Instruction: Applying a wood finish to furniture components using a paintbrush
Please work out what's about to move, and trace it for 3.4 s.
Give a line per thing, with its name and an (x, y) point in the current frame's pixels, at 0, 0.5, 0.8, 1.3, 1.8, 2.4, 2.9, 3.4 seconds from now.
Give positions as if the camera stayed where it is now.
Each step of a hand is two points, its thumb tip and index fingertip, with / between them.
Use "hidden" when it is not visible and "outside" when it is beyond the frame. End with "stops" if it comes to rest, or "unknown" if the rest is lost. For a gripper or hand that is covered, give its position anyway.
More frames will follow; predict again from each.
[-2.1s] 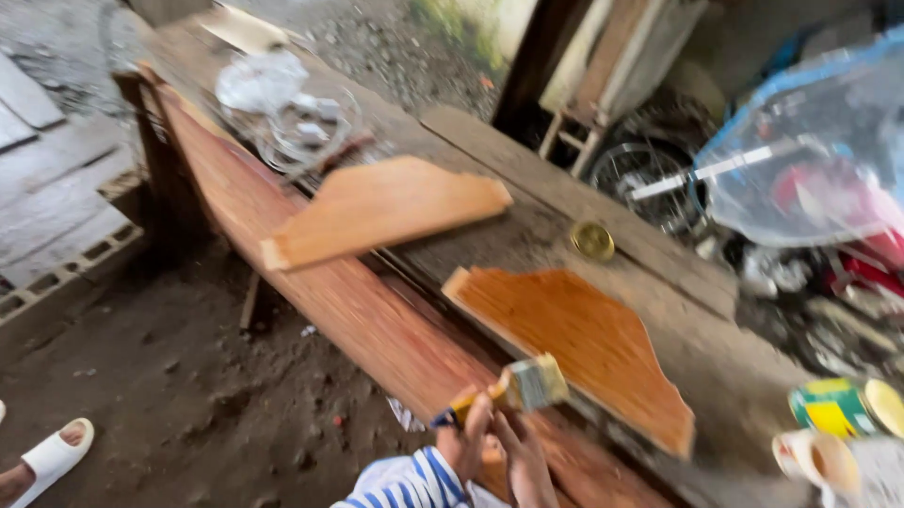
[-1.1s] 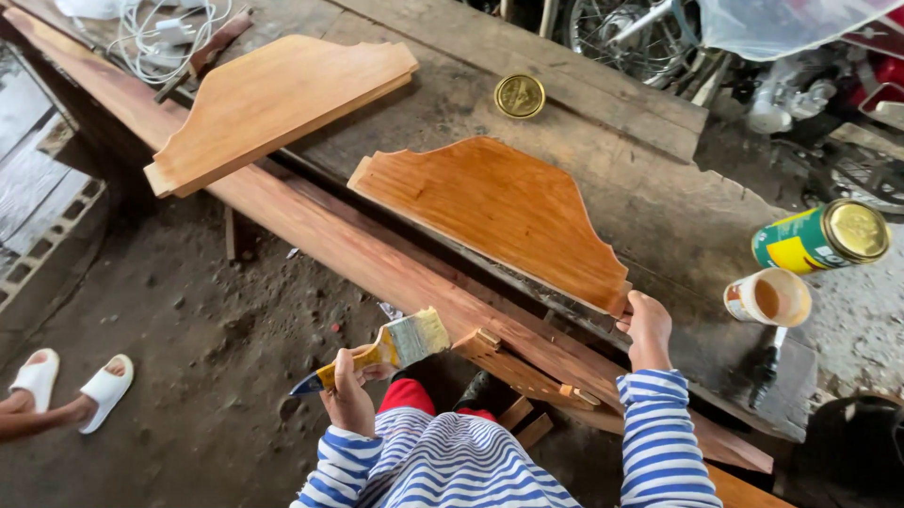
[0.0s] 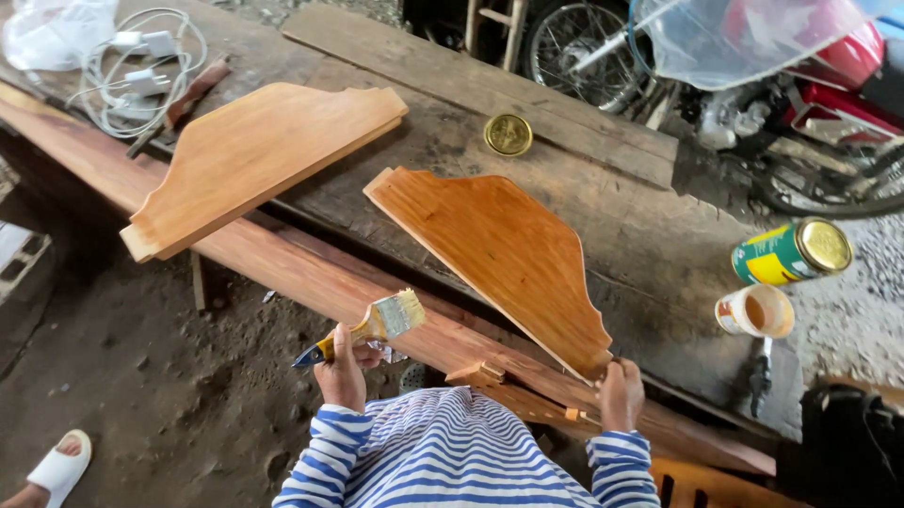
paintbrush with yellow and blue handle: (364, 327) (391, 316) (371, 331) (398, 299) (398, 272) (531, 171) (624, 261) (444, 124)
darker varnished curved wooden panel: (497, 262) (496, 258) (496, 259) (505, 237) (509, 217) (518, 258) (477, 212) (497, 250)
left hand: (341, 326)/(361, 335) (370, 309)/(400, 328) (352, 323)/(370, 334) (379, 295)/(393, 296) (385, 256)/(393, 267) (565, 148)/(535, 151) (659, 248)/(627, 268) (479, 101)/(442, 126)
right hand: (615, 367)/(609, 359) (614, 352)/(607, 349) (602, 351)/(608, 348) (653, 320)/(635, 348) (677, 284)/(655, 320) (657, 302)/(648, 341) (663, 300)/(656, 341) (657, 316)/(641, 342)

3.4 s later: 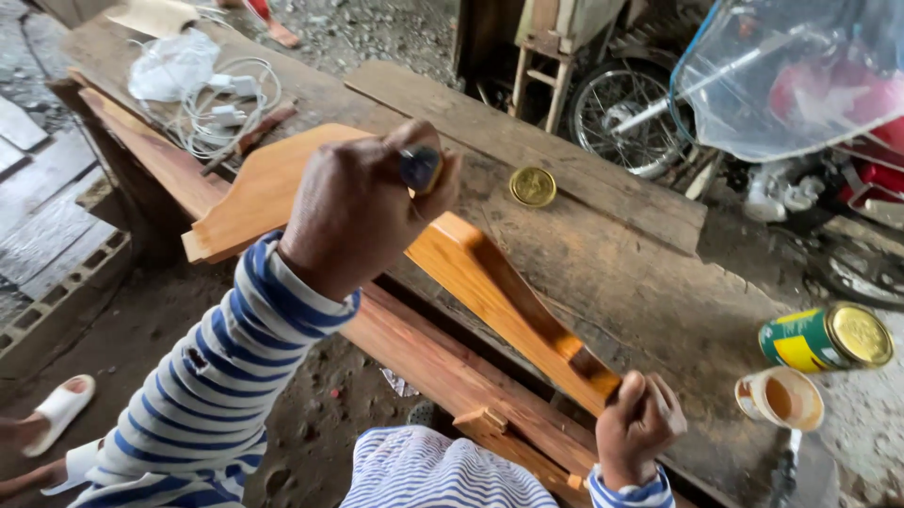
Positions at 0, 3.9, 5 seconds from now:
paintbrush with yellow and blue handle: (422, 171) (333, 204) (358, 218)
darker varnished curved wooden panel: (487, 289) (507, 350) (490, 332)
left hand: (454, 154)/(421, 172) (302, 207)/(337, 207) (335, 207)/(359, 214)
right hand: (642, 376)/(627, 402) (678, 407)/(655, 421) (673, 379)/(658, 386)

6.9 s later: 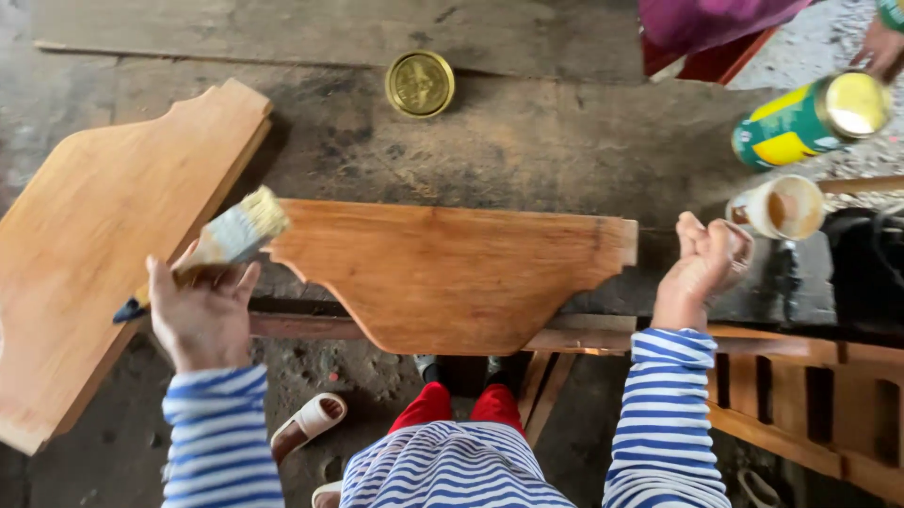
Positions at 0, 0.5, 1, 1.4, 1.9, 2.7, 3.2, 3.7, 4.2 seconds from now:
paintbrush with yellow and blue handle: (209, 250) (391, 319) (475, 328) (434, 338) (426, 349) (382, 370) (542, 378) (368, 336) (363, 303)
left hand: (147, 259)/(195, 244) (379, 304)/(379, 314) (488, 332)/(484, 320) (452, 341)/(447, 338) (431, 354)/(435, 340) (393, 383)/(383, 358) (542, 396)/(541, 375) (384, 334)/(383, 327) (366, 307)/(365, 299)
right hand: (711, 223)/(716, 230) (619, 319)/(623, 316) (616, 317)/(625, 294) (618, 309)/(632, 278) (618, 297)/(629, 259) stops

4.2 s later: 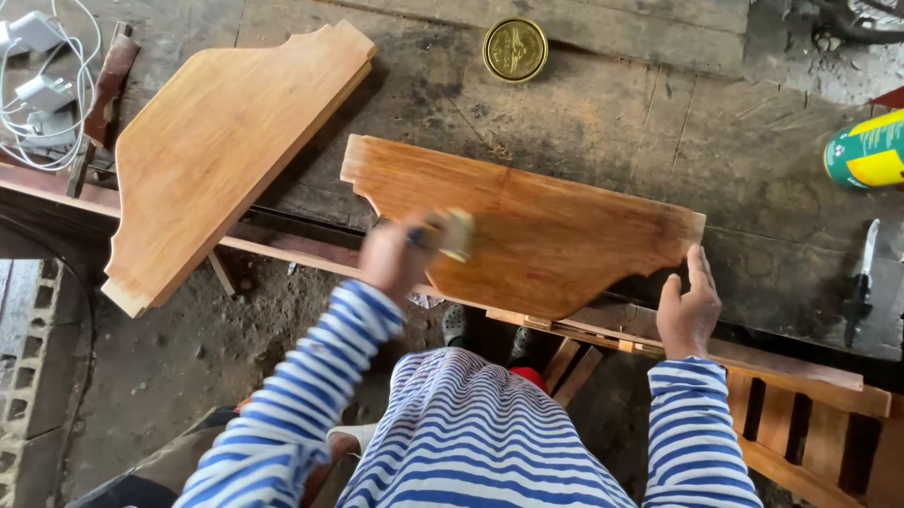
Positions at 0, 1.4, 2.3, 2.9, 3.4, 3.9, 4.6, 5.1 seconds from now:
paintbrush with yellow and blue handle: (438, 234) (510, 330) (597, 299) (457, 242) (682, 256) (581, 260) (542, 242) (694, 255)
left hand: (440, 239)/(440, 230) (521, 334)/(527, 324) (603, 312)/(608, 296) (467, 231)/(469, 239) (704, 256)/(706, 247) (601, 258)/(595, 244) (543, 235)/(540, 233) (719, 258)/(713, 248)
right hand: (676, 278)/(696, 247) (675, 274)/(696, 247) (670, 279)/(696, 244) (696, 265)/(718, 241) (697, 247)/(685, 247) (699, 247)/(687, 247) (706, 255)/(692, 250) (704, 256)/(691, 251)

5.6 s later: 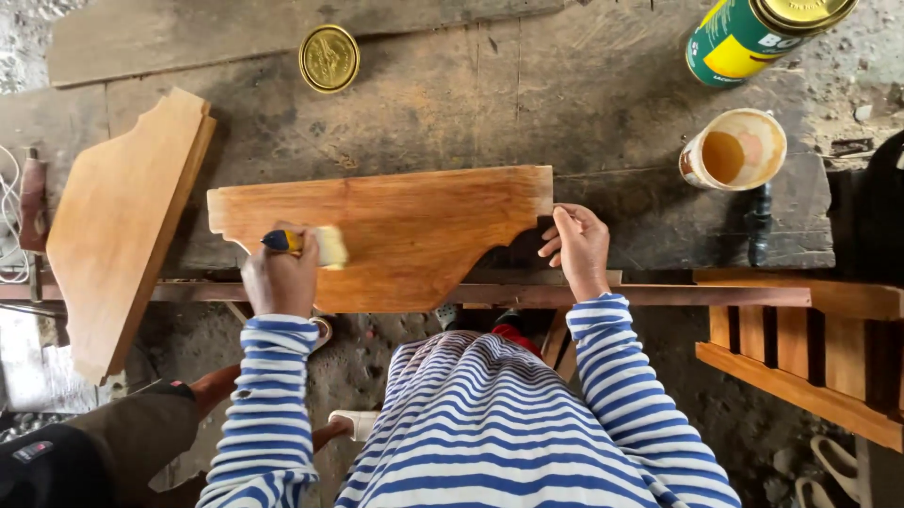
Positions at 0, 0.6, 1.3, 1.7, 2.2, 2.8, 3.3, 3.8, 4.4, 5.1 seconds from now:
paintbrush with yellow and blue handle: (305, 244) (471, 216) (423, 259) (314, 282) (441, 279) (244, 298) (417, 312) (320, 307) (350, 305) (484, 234)
left hand: (312, 234)/(301, 238) (491, 210)/(483, 201) (447, 258)/(438, 251) (326, 280)/(318, 276) (452, 300)/(448, 274) (263, 282)/(258, 285) (417, 315)/(420, 294) (321, 309)/(316, 296) (359, 323)/(345, 287) (289, 387)/(296, 354)
right hand: (559, 212)/(553, 209) (558, 211)/(552, 210) (563, 211)/(556, 209) (564, 211)/(556, 207) (566, 213)/(560, 209) (559, 214)/(552, 209) (557, 218)/(550, 214) (495, 306)/(482, 298) (351, 308)/(345, 289) (475, 231)/(484, 233)

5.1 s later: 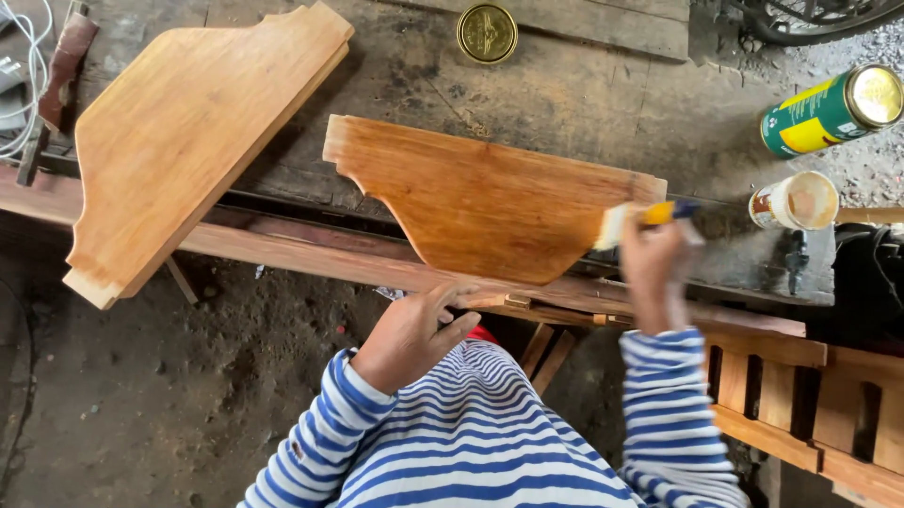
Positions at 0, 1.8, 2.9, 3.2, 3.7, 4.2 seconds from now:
paintbrush with yellow and blue handle: (643, 219) (549, 207) (429, 228) (621, 272) (439, 250) (591, 263)
left hand: (479, 321)/(476, 291) outside/(512, 335) (252, 177)/(234, 128) (252, 184)/(233, 130) (259, 188)/(236, 128) (260, 191)/(237, 127)
right hand: (632, 215)/(642, 218) (547, 204)/(550, 195) (415, 224)/(427, 221) (609, 264)/(619, 262) (424, 244)/(427, 233) (585, 255)/(589, 253)

